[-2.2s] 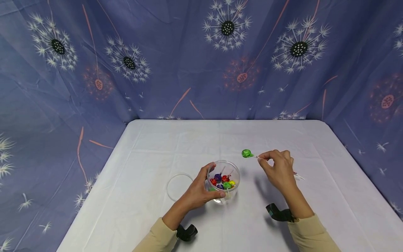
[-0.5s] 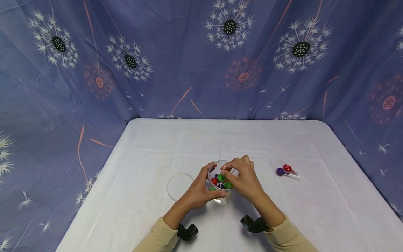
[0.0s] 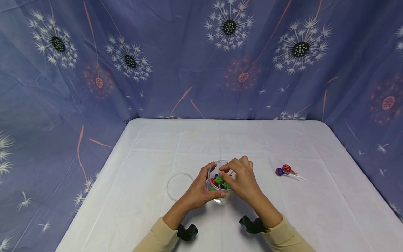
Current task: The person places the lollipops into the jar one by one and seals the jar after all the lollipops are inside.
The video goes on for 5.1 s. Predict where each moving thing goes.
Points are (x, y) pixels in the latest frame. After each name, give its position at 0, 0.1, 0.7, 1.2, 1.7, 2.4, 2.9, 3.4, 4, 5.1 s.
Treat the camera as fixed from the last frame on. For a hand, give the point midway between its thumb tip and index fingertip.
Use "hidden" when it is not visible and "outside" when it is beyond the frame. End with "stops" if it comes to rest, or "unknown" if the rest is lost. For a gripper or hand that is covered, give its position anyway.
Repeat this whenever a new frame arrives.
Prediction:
purple lollipop: (279, 172) (279, 172) (279, 172) (279, 172) (279, 172) (280, 172) (279, 171) (270, 163) (252, 163) (223, 177)
right hand: (224, 173) (225, 173) (257, 163) (281, 167) (294, 174) (296, 178) (296, 177) (287, 168) (269, 166) (233, 173)

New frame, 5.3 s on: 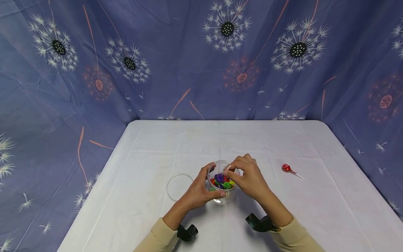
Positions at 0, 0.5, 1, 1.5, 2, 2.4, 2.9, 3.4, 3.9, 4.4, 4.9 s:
right hand: (228, 174) (220, 178) (222, 176) (239, 167) (262, 162) (280, 162) (296, 166) (299, 171) (302, 176) (303, 177) (302, 173)

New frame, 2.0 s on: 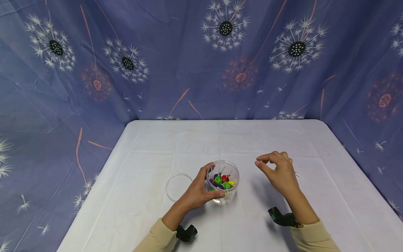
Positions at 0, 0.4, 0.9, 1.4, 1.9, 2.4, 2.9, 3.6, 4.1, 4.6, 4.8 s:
red lollipop: (285, 167) (285, 167) (285, 167) (285, 167) (286, 167) (286, 167) (282, 166) (268, 158) (247, 164) (229, 172) (228, 175)
right hand: (261, 162) (279, 162) (295, 165) (298, 171) (301, 175) (302, 176) (301, 172) (287, 162) (264, 161) (241, 165) (235, 167)

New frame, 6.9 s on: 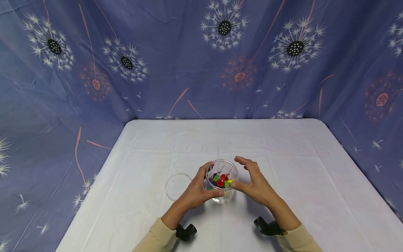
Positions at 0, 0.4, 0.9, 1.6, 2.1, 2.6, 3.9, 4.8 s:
clear round plastic lid: (179, 188) (179, 188) (179, 188) (179, 188) (179, 188) (179, 188) (181, 186) (184, 179)
left hand: (222, 177) (222, 178) (222, 177) (217, 176) (190, 175) (179, 184) (179, 188) (182, 177)

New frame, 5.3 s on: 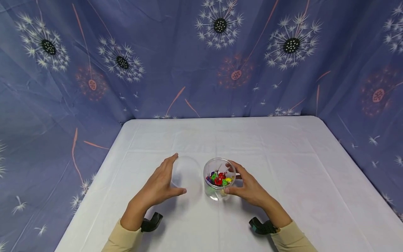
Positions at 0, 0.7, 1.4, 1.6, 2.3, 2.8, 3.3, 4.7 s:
clear round plastic lid: (186, 174) (189, 169) (200, 162) (206, 162) (220, 167) stops
left hand: (185, 173) (189, 168) (205, 163) (210, 162) (226, 167) (226, 167) (217, 169) (220, 172)

